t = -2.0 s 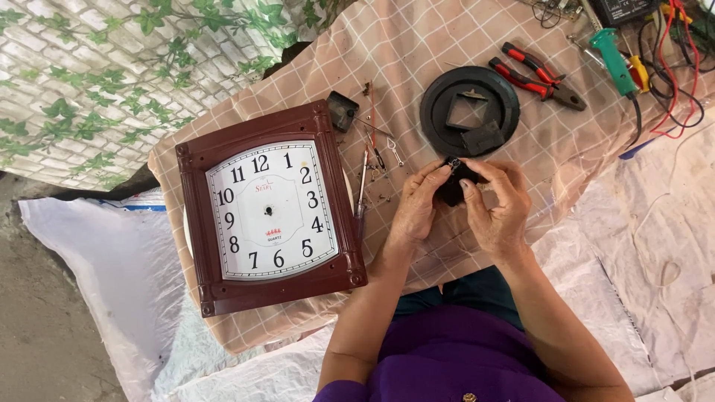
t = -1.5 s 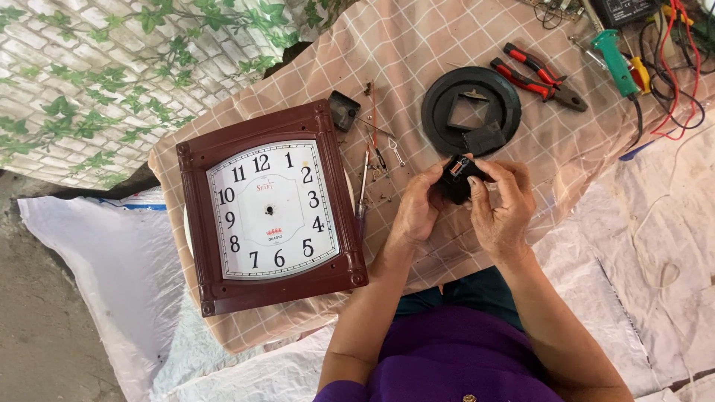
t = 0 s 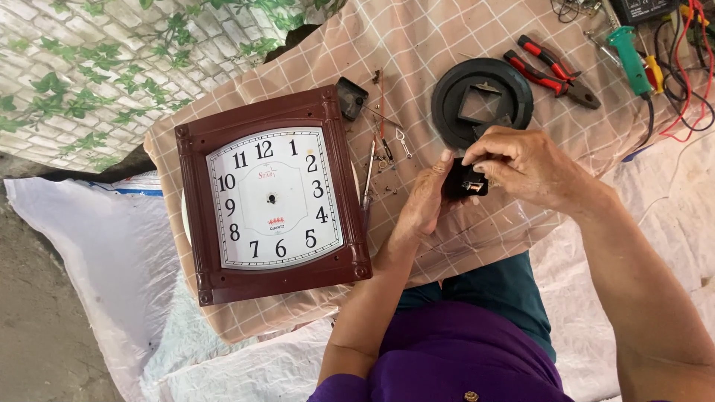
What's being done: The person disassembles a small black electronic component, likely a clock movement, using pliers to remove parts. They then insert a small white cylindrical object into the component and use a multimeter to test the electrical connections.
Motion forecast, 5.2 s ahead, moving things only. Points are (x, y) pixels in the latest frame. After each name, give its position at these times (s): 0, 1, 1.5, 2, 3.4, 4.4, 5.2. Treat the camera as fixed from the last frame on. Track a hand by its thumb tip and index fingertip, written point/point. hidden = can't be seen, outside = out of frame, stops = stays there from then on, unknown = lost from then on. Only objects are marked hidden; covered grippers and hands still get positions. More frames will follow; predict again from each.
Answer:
small black clock movement: (466, 180) (468, 173) (470, 171) (469, 168) (471, 177) (479, 194) (491, 200)
left hand: (449, 152)/(474, 178) (470, 173)/(475, 169) (478, 172)/(479, 169) (479, 174)/(480, 166) (482, 181)/(473, 164) (474, 175)/(476, 164) (467, 191)/(475, 173)
right hand: (480, 166)/(462, 162) (486, 167)/(475, 154) (484, 182)/(475, 160) (486, 180)/(489, 165) (492, 180)/(495, 163) (486, 186)/(488, 169) (483, 189)/(487, 175)

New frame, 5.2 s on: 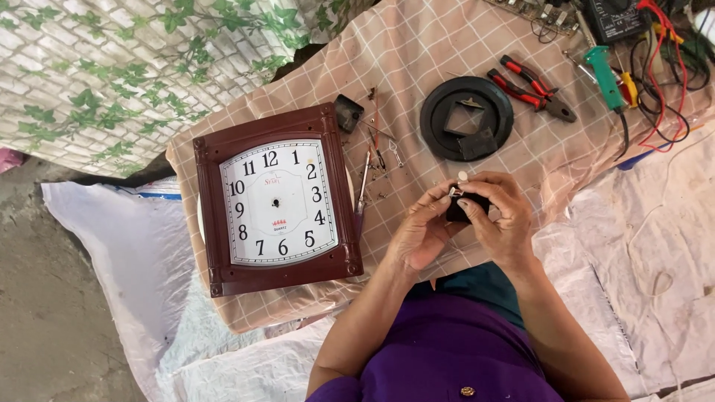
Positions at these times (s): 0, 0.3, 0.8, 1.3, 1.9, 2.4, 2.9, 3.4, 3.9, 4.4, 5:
small black clock movement: (467, 205) (472, 207) (476, 211) (470, 207) (460, 207) (450, 210) (451, 212) (446, 211) (448, 208) stops
left hand: (448, 197)/(456, 181) (446, 199)/(456, 183) (452, 203)/(465, 180) (447, 203)/(464, 175) (443, 211)/(461, 186) (441, 209)/(456, 187) (446, 212)/(458, 195) (444, 206)/(454, 194) stops
right hand: (459, 196)/(462, 183) (467, 196)/(470, 187) (478, 196)/(480, 190) (484, 202)/(485, 196) (473, 206)/(471, 198) (453, 198)/(452, 192) (453, 197)/(452, 193) (449, 196)/(445, 192) (455, 200)/(452, 192) (447, 201)/(449, 190) (459, 195)/(453, 192)

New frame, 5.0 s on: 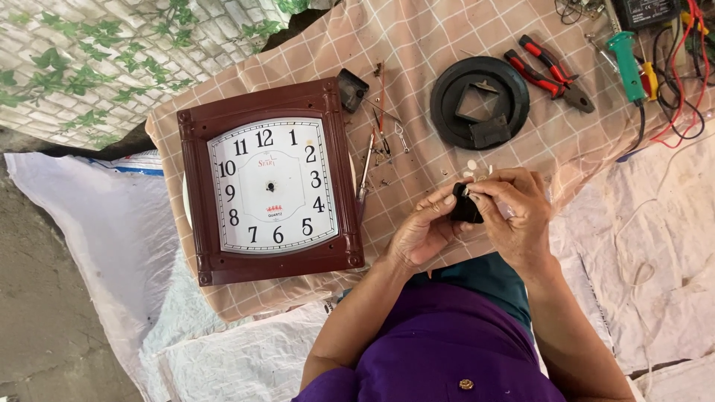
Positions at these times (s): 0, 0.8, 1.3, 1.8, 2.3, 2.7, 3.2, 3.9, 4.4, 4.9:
small black clock movement: (466, 203) (461, 194) (463, 194) (469, 195) (471, 198) (472, 195) (469, 197) (475, 192) (480, 188) (474, 187)
left hand: (454, 196)/(468, 180) (460, 194)/(464, 173) (456, 184)/(459, 175) (459, 184)/(464, 174) (460, 186)/(464, 177) (461, 182)/(471, 172) (462, 185)/(466, 174) (472, 199)/(465, 173) (470, 201)/(464, 177) (463, 195)/(460, 173)
right hand: (475, 189)/(470, 185) (471, 183)/(464, 178) (474, 187)/(475, 168) (473, 184)/(473, 174) (471, 182)/(472, 176) (480, 180)/(479, 176) (489, 179)/(478, 169) (484, 182)/(493, 169) (494, 177)/(502, 168) (474, 186)/(494, 167)

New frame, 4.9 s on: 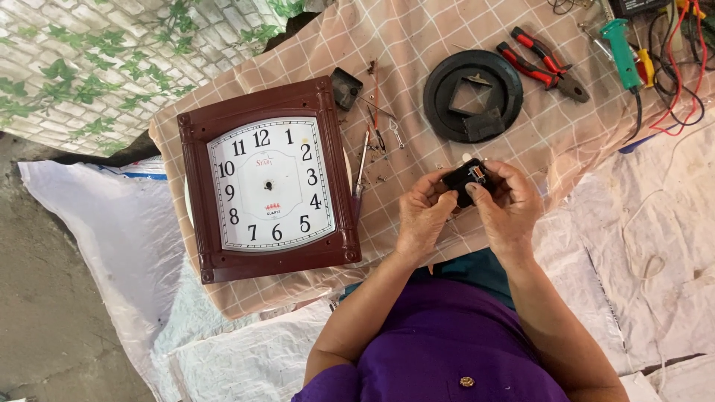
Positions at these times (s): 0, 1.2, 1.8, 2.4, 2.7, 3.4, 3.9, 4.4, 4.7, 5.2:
small black clock movement: (468, 182) (436, 143) (466, 96) (473, 94) (472, 94) stops
small dark translucent cover: (483, 124) (483, 124) (483, 124) hidden hidden (525, 120) (527, 114) (529, 108) stops
left hand: (456, 190)/(453, 169) (428, 145)/(425, 134) (460, 99)/(455, 87) (465, 95)/(450, 83) (465, 96)/(451, 85) (464, 114)/(451, 73) (470, 118)/(449, 91) (464, 114)/(449, 90) (467, 112)/(453, 89) (465, 108)/(452, 88)
right hand: (467, 181)/(486, 161) (566, 145)/(570, 135) (501, 157)/(518, 128) (472, 143)/(500, 114) (475, 142)/(500, 110) (510, 134)/(537, 98) (525, 128)/(536, 91) (622, 97)/(638, 76) (611, 85)/(638, 64) (676, 15)/(688, 3)

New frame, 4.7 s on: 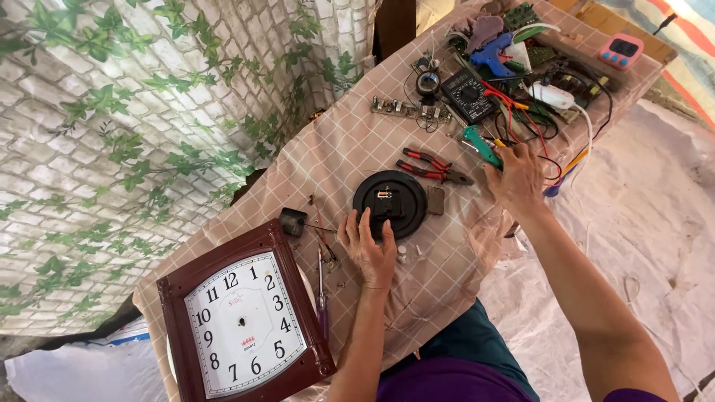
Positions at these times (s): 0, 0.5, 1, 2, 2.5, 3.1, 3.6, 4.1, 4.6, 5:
red multimeter probe: (499, 96) (499, 96) (495, 91) (514, 64) (428, 196) (399, 224) (394, 218) (393, 218) (393, 219) (387, 216)
black multimeter probe: hidden hidden (506, 81) (517, 63) (423, 194) (406, 220) stops
left hand: (385, 220)/(367, 208) (382, 218)/(366, 207) (377, 218)/(365, 208) (378, 216)/(364, 207) (427, 208)/(427, 194) (404, 223)/(411, 219) (403, 222)/(411, 219) (402, 222)/(410, 220) (407, 223)/(414, 220) (401, 219)/(408, 217)
right hand: (487, 169)/(497, 152) (507, 116)/(510, 108) (508, 100)/(510, 95) (527, 80)/(530, 74) (450, 207)/(447, 205) (477, 105)/(479, 92) (464, 91)/(468, 88) (463, 93)/(470, 92) (461, 95)/(470, 96) (472, 115)/(465, 93)

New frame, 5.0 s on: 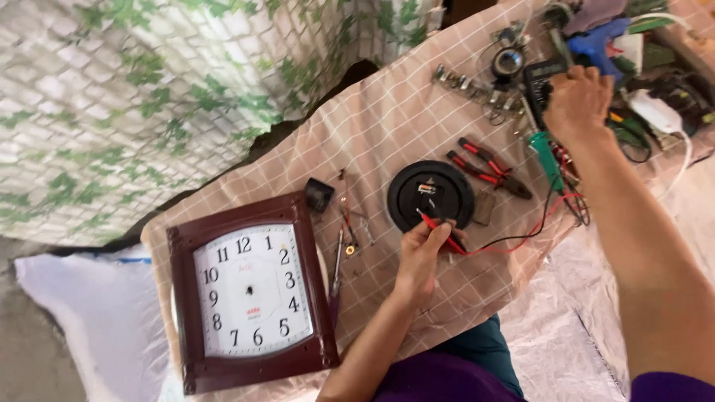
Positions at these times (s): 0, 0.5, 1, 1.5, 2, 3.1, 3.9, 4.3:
red multimeter probe: (440, 231) (434, 215) (431, 227) (417, 202) stops
black multimeter probe: (449, 229) (454, 213) (456, 231) (474, 221) (452, 215) (442, 208) stops
left hand: (446, 224)/(453, 223) (444, 213)/(448, 206) (443, 225)/(431, 206) (419, 212)/(412, 197) (414, 207)/(410, 202) (412, 208)/(410, 209) stops
right hand: (551, 112)/(551, 82) (449, 218)/(446, 207) (463, 226)/(461, 215) (476, 225)/(475, 216) (457, 223)/(453, 212) (449, 217)/(443, 207) stops

